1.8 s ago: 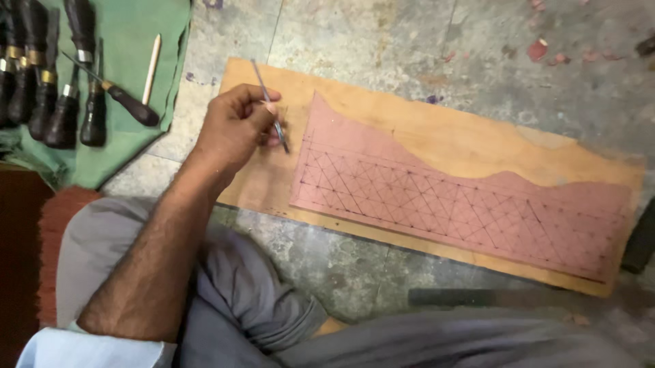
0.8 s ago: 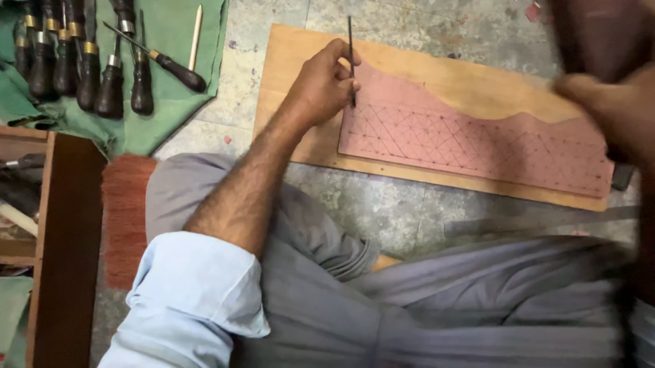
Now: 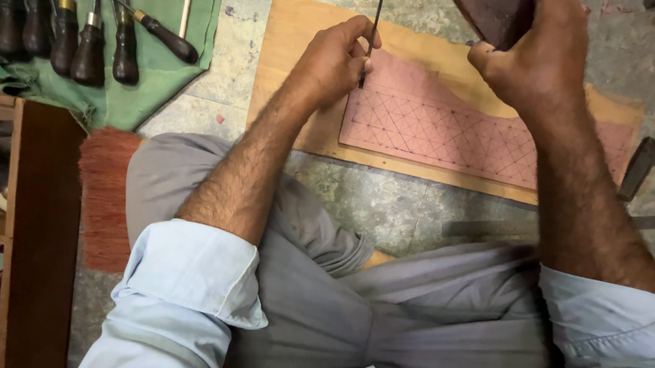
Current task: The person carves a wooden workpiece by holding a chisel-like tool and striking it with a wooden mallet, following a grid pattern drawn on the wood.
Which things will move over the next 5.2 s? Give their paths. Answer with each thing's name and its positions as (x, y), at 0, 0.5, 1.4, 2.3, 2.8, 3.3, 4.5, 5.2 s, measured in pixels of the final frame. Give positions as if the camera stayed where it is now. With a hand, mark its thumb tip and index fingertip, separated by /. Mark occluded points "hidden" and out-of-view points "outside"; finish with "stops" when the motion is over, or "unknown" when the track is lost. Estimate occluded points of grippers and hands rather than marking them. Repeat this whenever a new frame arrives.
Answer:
thin dark metal chisel: (372, 39) (377, 42) (375, 43) (374, 44) (372, 44) (371, 46) (369, 55) (347, 43)
dark wooden mallet: (499, 20) (481, 22) (490, 21) (480, 20) (467, 19) (458, 20) (473, 22) (470, 19)
left hand: (365, 63)/(370, 47) (363, 64)/(372, 56) (364, 60)/(370, 57) (361, 62)/(367, 63) (359, 62)/(364, 66) (360, 56)/(365, 63) (358, 68)/(362, 73) (340, 86)/(346, 76)
right hand: (485, 46)/(511, 1) (471, 42)/(493, 8) (467, 40)/(488, 9) (462, 40)/outside (461, 47)/outside (469, 50)/outside (460, 47)/outside (467, 50)/outside

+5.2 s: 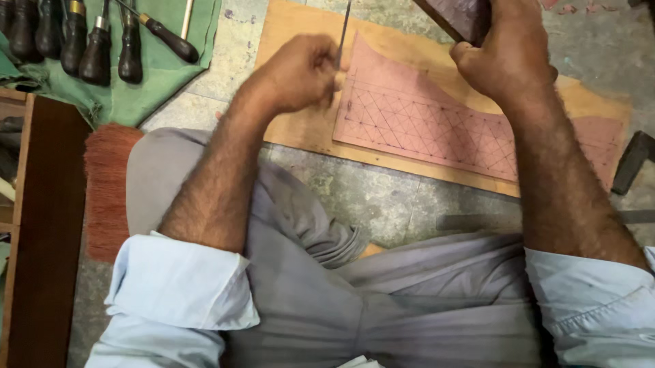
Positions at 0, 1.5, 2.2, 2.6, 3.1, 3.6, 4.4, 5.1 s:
thin dark metal chisel: (342, 43) (362, 48) (363, 50) (364, 54) (347, 41) (364, 53) stops
dark wooden mallet: (461, 18) (436, 39) (460, 18) (461, 18) (464, 21) (467, 22) (446, 25) (454, 21)
left hand: (336, 83)/(342, 74) (364, 71)/(365, 58) (354, 55)/(365, 63) (360, 73)/(364, 72) (349, 63)/(351, 48) (355, 73)/(363, 66) (353, 80)/(358, 76) (355, 81)/(358, 75)
right hand: (458, 48)/outside (440, 83)/(457, 16) (452, 46)/(472, 4) (450, 48)/(473, 1) (458, 49)/(475, 14) (453, 43)/(474, 3) (450, 49)/(463, 10) (447, 41)/outside

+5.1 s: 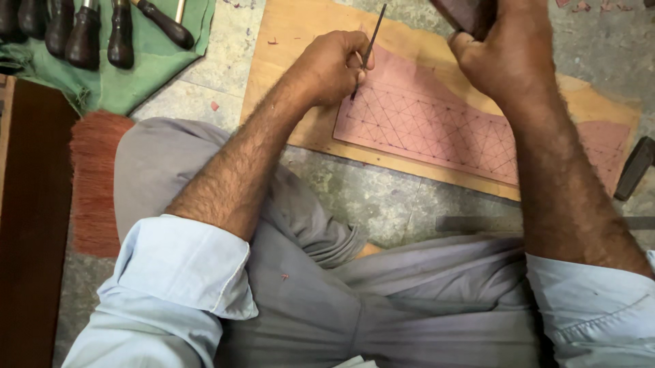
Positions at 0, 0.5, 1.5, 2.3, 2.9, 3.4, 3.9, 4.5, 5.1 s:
dark wooden mallet: (468, 15) (457, 16) (463, 13) (461, 17) (450, 17) (456, 16) (462, 16) (450, 16) (454, 14)
left hand: (360, 75)/(364, 68) (360, 75)/(362, 70) (358, 74)/(363, 64) (360, 76)/(363, 70) (358, 75)/(361, 73) (357, 80)/(361, 77) (359, 83)/(359, 79) (357, 87)/(358, 83) (356, 87)/(353, 84)
right hand: (459, 37)/outside (449, 39)/outside (459, 39)/outside (453, 39)/outside (460, 45)/outside (453, 43)/outside (454, 43)/outside (460, 46)/outside (443, 45)/outside

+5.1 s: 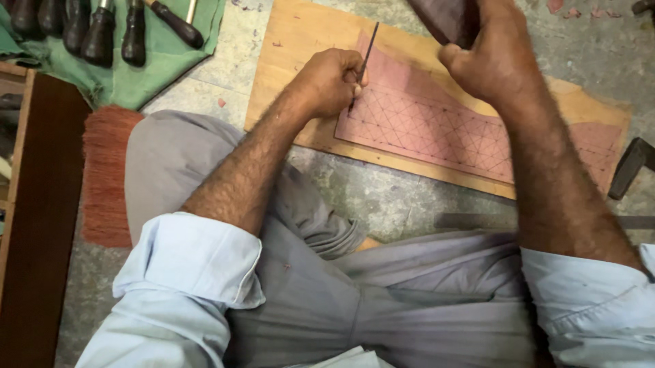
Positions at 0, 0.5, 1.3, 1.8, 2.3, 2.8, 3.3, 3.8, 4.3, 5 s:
thin dark metal chisel: (364, 65) (364, 69) (362, 72) (359, 76) (358, 76) (359, 76) (358, 78) (356, 79) (353, 79) (352, 84)
dark wooden mallet: (448, 20) (443, 18) (432, 18) (437, 18) (441, 19) (444, 18) (442, 19) (423, 21) (419, 25) (419, 28)
left hand: (356, 90)/(353, 87) (358, 90)/(356, 87) (356, 95)/(356, 91) (354, 97)/(353, 96) (353, 98)/(352, 98) (354, 99)/(353, 98) (353, 101)/(351, 98) (350, 99)/(353, 100) (348, 100)/(349, 100) (342, 101)/(346, 105)
right hand: (438, 50)/outside (447, 49)/outside (447, 51)/outside (439, 57)/outside (434, 58)/outside (437, 56)/outside (436, 59)/outside (439, 62)/outside (441, 62)/outside (440, 68)/outside

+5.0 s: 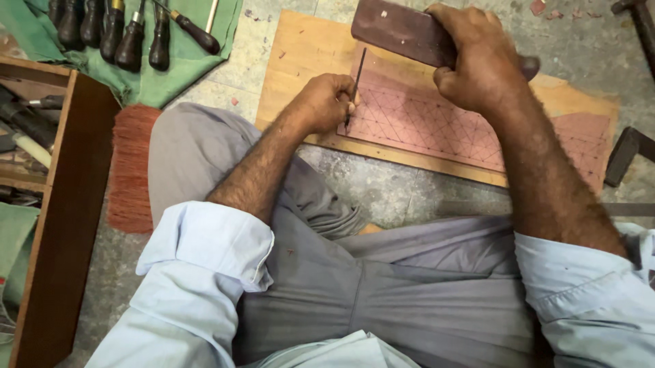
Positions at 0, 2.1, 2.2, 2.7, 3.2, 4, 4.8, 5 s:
dark wooden mallet: (416, 36) (448, 66) (447, 71) (408, 61) (410, 60) (448, 31) (446, 30) (439, 31)
left hand: (347, 103)/(351, 106) (43, 226)/(18, 231) (59, 219)/(38, 222) (77, 204)/(56, 203) (51, 167)/(28, 159) (355, 75)/(354, 60) (359, 75)/(364, 57) (358, 76)/(365, 60)
right hand: (436, 71)/(441, 1) (439, 110)/(465, 99) (432, 104)/(457, 90) (403, 99)/(435, 75) (408, 97)/(440, 73) (434, 63)/(469, 46) (432, 46)/(448, 18) (434, 45)/(448, 29)

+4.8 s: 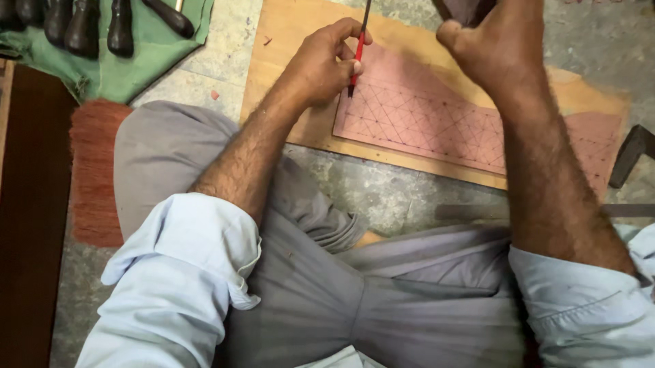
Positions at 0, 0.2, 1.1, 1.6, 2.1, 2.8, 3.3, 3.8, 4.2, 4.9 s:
dark wooden mallet: (466, 11) (456, 12) (460, 16) (445, 13) (445, 8) (441, 4) (455, 4) (437, 1) (444, 3) (459, 4)
left hand: (359, 65)/(365, 44) (358, 66)/(366, 47) (358, 70)/(366, 53) (357, 71)/(364, 56) (357, 71)/(364, 56) (355, 75)/(361, 60) (353, 67)/(359, 50) (358, 71)/(363, 56) stops
right hand: (447, 31)/outside (449, 30)/(467, 9) (449, 38)/(472, 1) (451, 37)/outside (453, 39)/outside (456, 41)/outside (455, 39)/outside (459, 33)/outside (458, 40)/outside (453, 33)/outside

